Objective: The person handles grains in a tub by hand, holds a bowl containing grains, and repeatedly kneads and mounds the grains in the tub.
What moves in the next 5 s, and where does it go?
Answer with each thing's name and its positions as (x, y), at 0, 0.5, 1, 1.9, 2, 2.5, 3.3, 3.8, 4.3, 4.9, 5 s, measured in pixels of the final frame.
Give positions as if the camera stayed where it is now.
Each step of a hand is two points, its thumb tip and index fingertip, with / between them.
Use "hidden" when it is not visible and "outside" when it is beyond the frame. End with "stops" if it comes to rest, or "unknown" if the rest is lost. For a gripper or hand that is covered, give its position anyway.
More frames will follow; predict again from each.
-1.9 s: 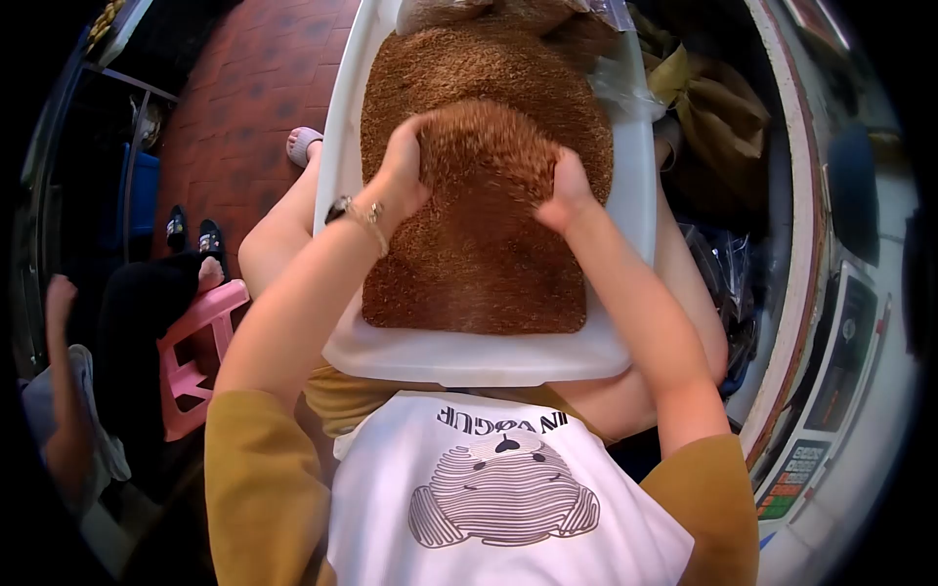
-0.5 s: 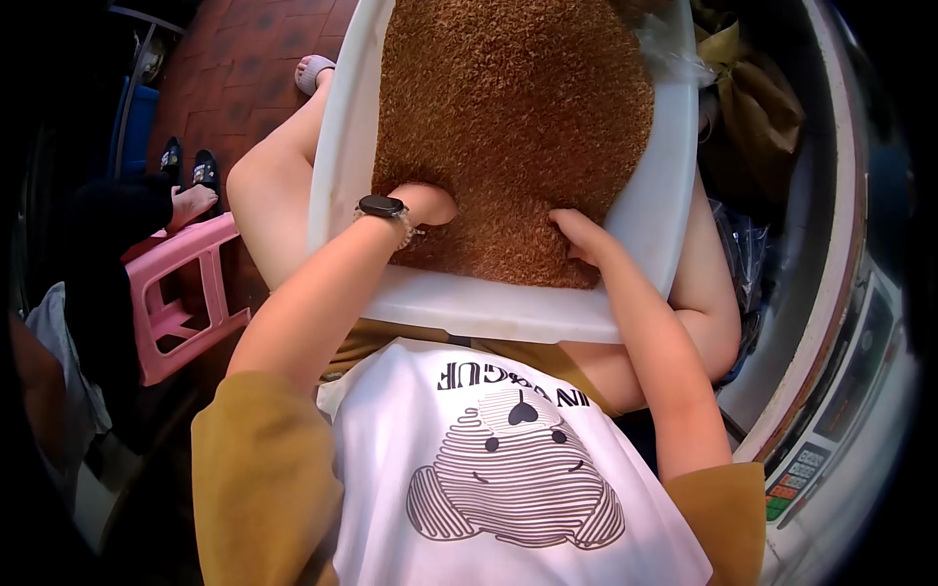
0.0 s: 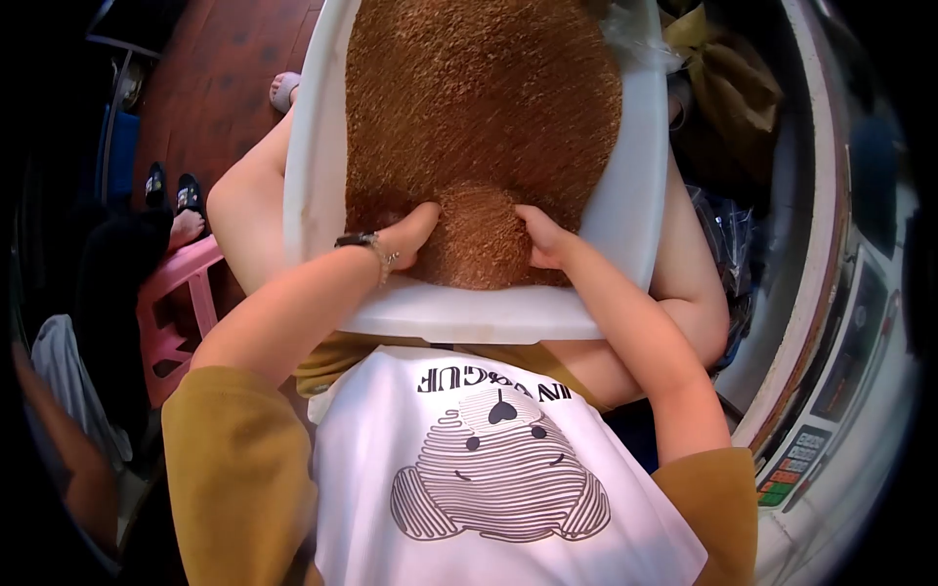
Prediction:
pile of brown grains: (478, 135) (500, 88) (481, 115) (475, 140) (474, 143) (475, 150) (475, 139) (477, 122) (475, 127) (476, 147) (475, 149)
left hand: (438, 211)/(449, 221) (420, 30)/(477, 29) (408, 204)/(381, 208) (388, 223)/(384, 218) (393, 226)/(387, 224) (432, 210)/(431, 220) (435, 207)/(441, 218) (429, 73)/(464, 85) outside (383, 224)/(378, 225) (388, 229)/(381, 231)
right hand: (504, 209)/(479, 219) (580, 52)/(539, 43) (562, 201)/(568, 205) (549, 226)/(553, 230) (543, 233)/(547, 239) (506, 229)/(498, 239) (490, 216)/(471, 231) (560, 115)/(520, 109) (579, 9)/(559, 3) (554, 224)/(560, 225) (547, 233)/(554, 239)

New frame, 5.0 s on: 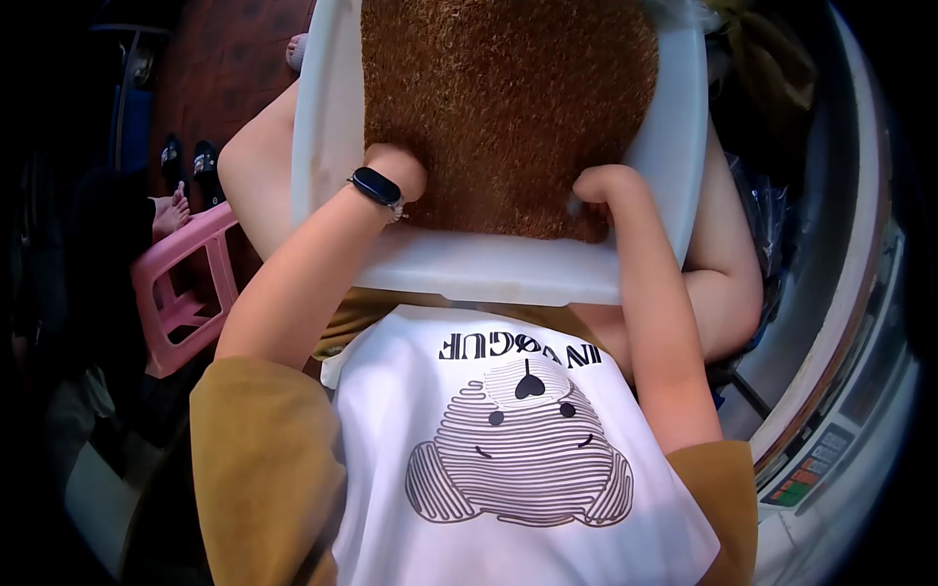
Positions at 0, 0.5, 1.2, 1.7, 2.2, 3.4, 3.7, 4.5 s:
pile of brown grains: (503, 100) (504, 94) (508, 61) (512, 47) (518, 45) (496, 51) (494, 46) outside
left hand: (408, 182)/(401, 184) (439, 179)/(429, 186) (466, 176)/(472, 180) (472, 79)/(497, 95) (449, 38)/(444, 28) (473, 225)/(477, 224) (471, 194)/(478, 192) unknown
right hand: (579, 192)/(585, 198) (563, 211)/(572, 218) (510, 186)/(488, 193) (542, 103)/(518, 113) (615, 65)/(615, 57) (512, 214)/(505, 204) (522, 198)/(511, 179) (625, 102)/(630, 99)

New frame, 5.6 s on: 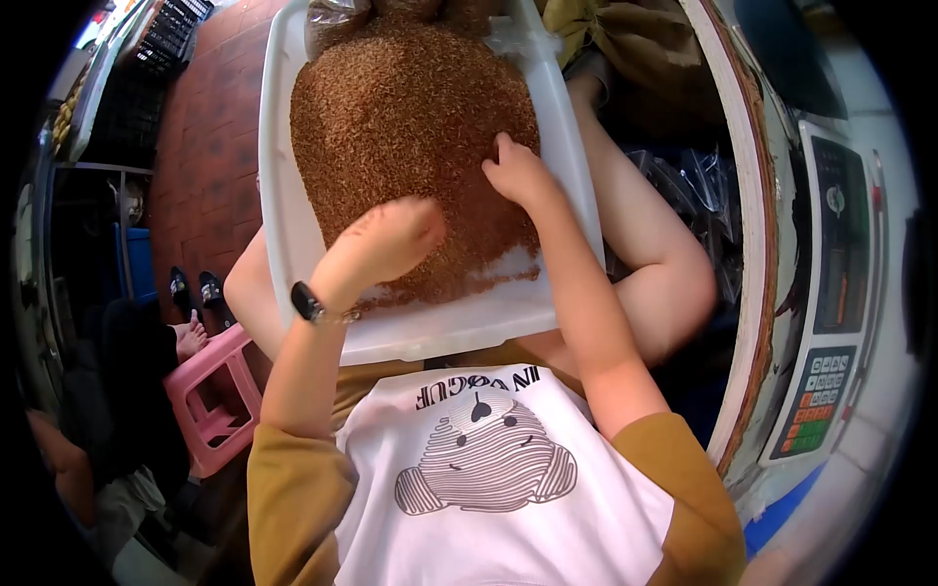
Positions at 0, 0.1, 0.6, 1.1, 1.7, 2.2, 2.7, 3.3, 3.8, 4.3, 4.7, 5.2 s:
pile of brown grains: (416, 161) (414, 158) (428, 145) (429, 152) (434, 157) (431, 166) (396, 215) (391, 222) (398, 211) (392, 209) (351, 229) (255, 287)
left hand: (435, 231)/(433, 228) (408, 265)/(402, 267) (418, 249)/(424, 245) (397, 270)/(400, 280) (408, 256)/(412, 268) (408, 229)/(407, 227) (353, 173)/(355, 162) (369, 212)/(376, 217) (407, 287)/(414, 277) (422, 290)/(420, 295) (420, 279)/(415, 291) (401, 275)/(398, 281)
right hand: (489, 162)/(501, 147) (490, 169)/(501, 155) (359, 264)/(346, 244) (364, 264)/(353, 253) (387, 240)/(379, 232) (391, 199)/(378, 178) (460, 114)/(456, 123) (409, 221)/(409, 222) (427, 289)/(419, 286) (435, 290)/(443, 288) (412, 195)/(415, 216) (428, 86)/(429, 75)

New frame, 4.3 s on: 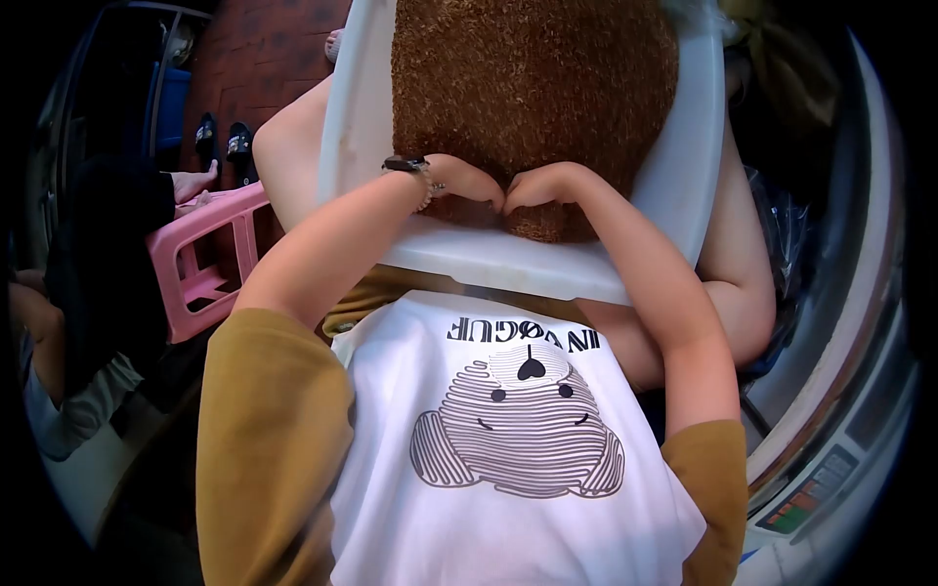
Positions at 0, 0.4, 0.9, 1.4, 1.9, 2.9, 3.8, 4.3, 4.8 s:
pile of brown grains: (528, 95) (526, 91) (517, 86) (531, 76) (532, 77) (528, 59) (540, 41) (536, 42) (524, 46)
left hand: (493, 205)/(485, 210) (495, 192)/(482, 203) (476, 180)/(467, 186) (531, 66)/(532, 24) (435, 138)/(434, 133) (493, 155)/(502, 168) (475, 118)/(461, 102) (519, 149)/(507, 130) (507, 167)/(504, 158)
right hand: (506, 211)/(511, 211) (531, 96)/(524, 120) outside (649, 80)/(650, 82) (611, 156)/(617, 167) (538, 159)/(518, 160) (631, 101)/(633, 96) (548, 165)/(541, 141) (530, 166)/(531, 141)

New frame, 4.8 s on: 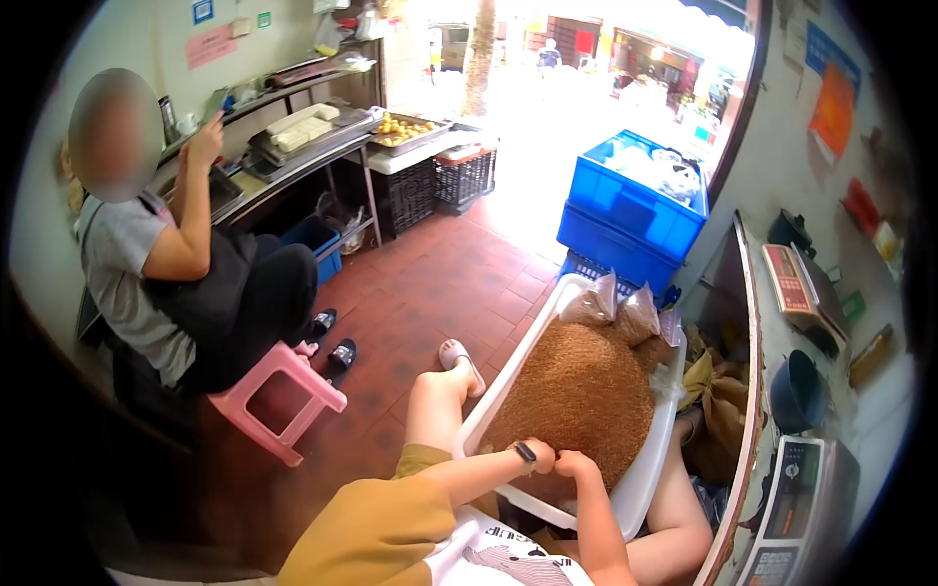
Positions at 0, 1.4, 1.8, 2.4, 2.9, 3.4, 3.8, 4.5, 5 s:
left hand: (543, 465)/(540, 462) (534, 469)/(532, 469) (528, 483)/(518, 474) (554, 448)/(550, 463) (545, 459)/(535, 468) (576, 427)/(579, 439) (529, 447)/(523, 448) (507, 464)/(501, 465) (546, 439)/(555, 449)
right hand: (556, 467)/(558, 458) (543, 468)/(549, 465) (531, 482)/(534, 490) (573, 442)/(563, 455) (615, 396)/(610, 392) (576, 437)/(563, 440) (608, 389)/(596, 384) (597, 477)/(595, 487) (569, 455)/(555, 451)

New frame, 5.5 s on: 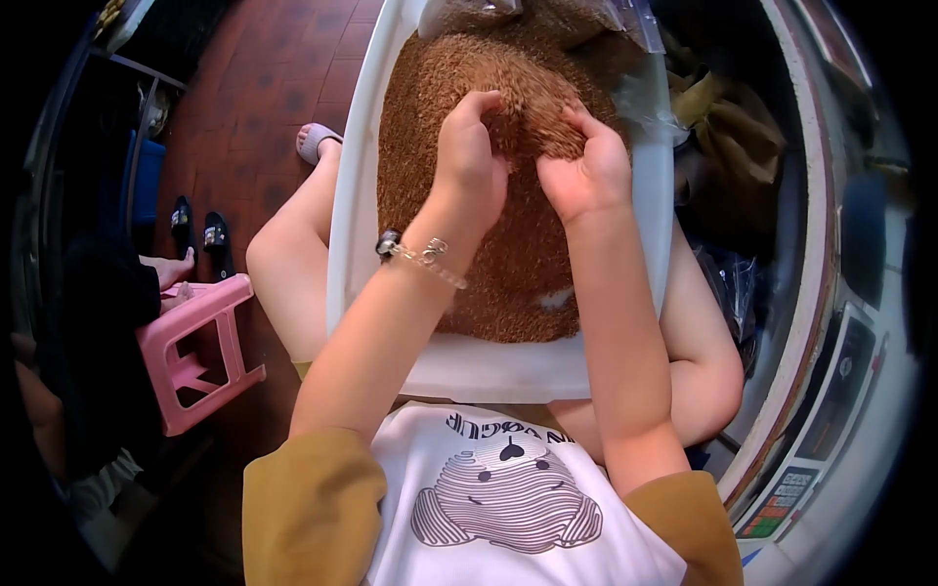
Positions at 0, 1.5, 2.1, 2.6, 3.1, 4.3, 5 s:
left hand: (485, 95)/(508, 87) (462, 225)/(493, 221) (429, 175)/(402, 152) (456, 233)/(413, 195) (444, 238)/(446, 239) (405, 197)/(392, 186) (445, 226)/(466, 220)
right hand: (574, 104)/(555, 83) (532, 227)/(509, 218) (602, 199)/(600, 183) (567, 234)/(589, 224) (538, 245)/(519, 238) (617, 225)/(609, 208) (537, 237)/(513, 222)

